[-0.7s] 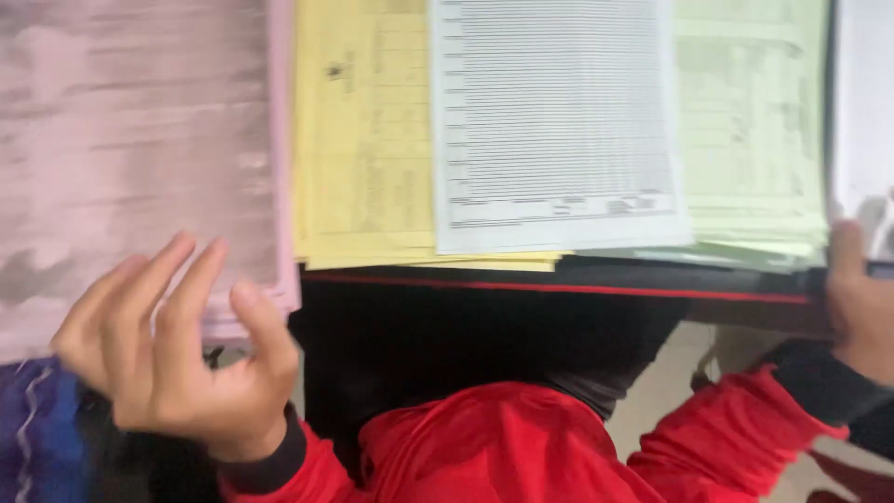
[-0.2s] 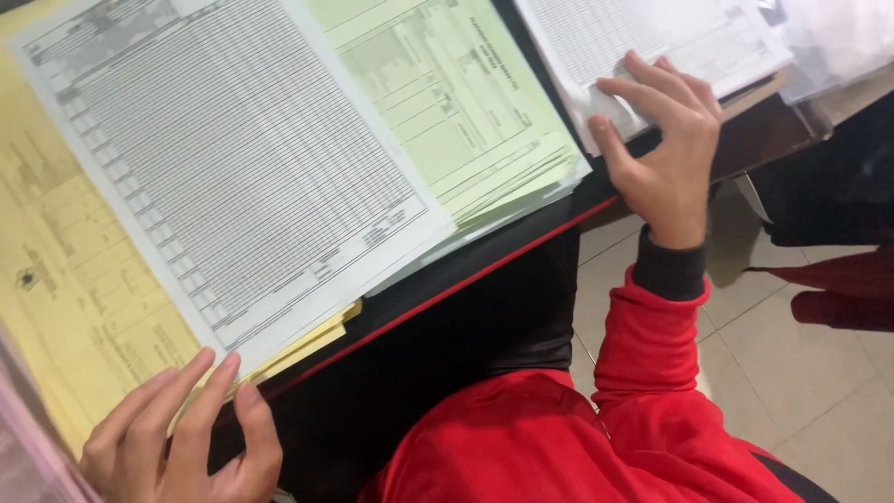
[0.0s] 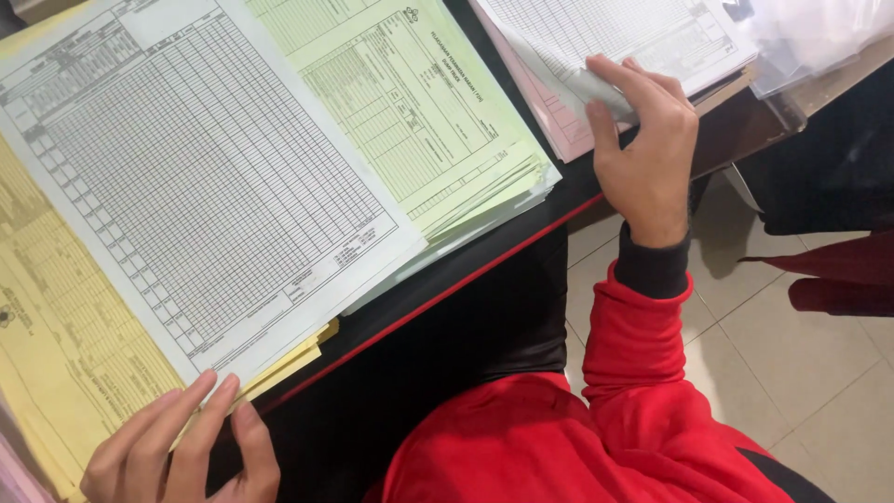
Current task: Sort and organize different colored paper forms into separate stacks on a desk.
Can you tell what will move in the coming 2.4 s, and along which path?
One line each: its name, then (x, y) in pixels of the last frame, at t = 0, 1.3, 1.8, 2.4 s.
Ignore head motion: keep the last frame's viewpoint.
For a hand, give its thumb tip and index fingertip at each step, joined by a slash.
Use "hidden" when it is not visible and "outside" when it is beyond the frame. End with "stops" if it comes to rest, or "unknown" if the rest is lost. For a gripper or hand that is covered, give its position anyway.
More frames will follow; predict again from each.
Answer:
pale blue grid form sheet: (615, 31) (373, 276) (154, 277) (176, 243)
left hand: (231, 392)/(229, 381) (166, 418)/outside (217, 453)/(231, 427) (211, 375)/(212, 367)
right hand: (599, 105)/(594, 62) (629, 238)/(610, 201) (352, 349)/(336, 361) (386, 261)/(342, 234)

